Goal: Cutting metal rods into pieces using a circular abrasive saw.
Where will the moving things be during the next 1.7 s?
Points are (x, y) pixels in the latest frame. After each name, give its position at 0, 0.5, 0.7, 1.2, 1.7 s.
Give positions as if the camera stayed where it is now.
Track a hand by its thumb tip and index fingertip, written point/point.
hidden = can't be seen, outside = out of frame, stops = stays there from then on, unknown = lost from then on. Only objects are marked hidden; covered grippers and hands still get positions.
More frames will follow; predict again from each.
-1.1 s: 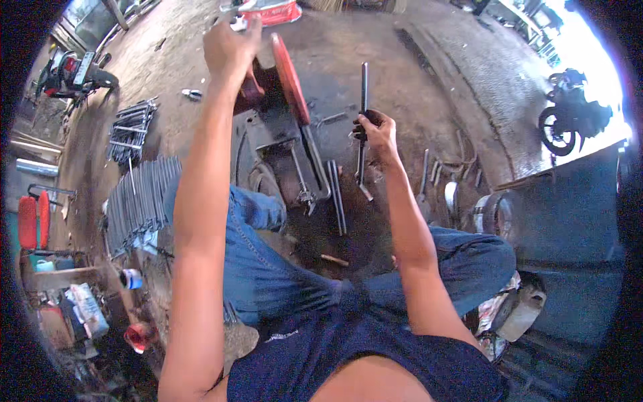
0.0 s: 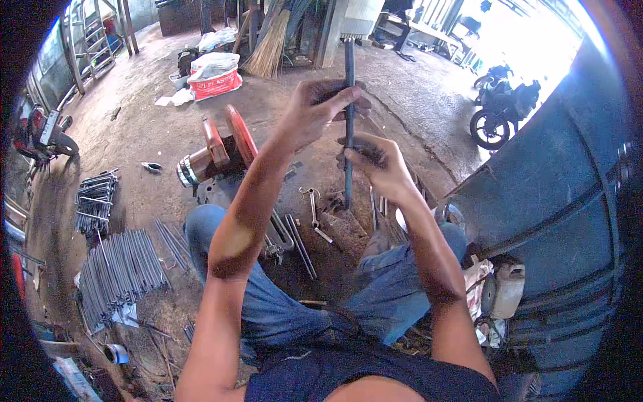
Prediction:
dark metal rod: (350, 123) (350, 134) (357, 137) (355, 142) (355, 144)
left hand: (356, 94)/(359, 97) (305, 68)/(368, 84) (314, 67)/(381, 84) (309, 64)/(381, 75) (310, 64)/(381, 74)
right hand: (348, 155)/(345, 148) (344, 166)/(345, 159) (346, 171)/(349, 163) (347, 180)/(351, 169) (347, 182)/(353, 170)

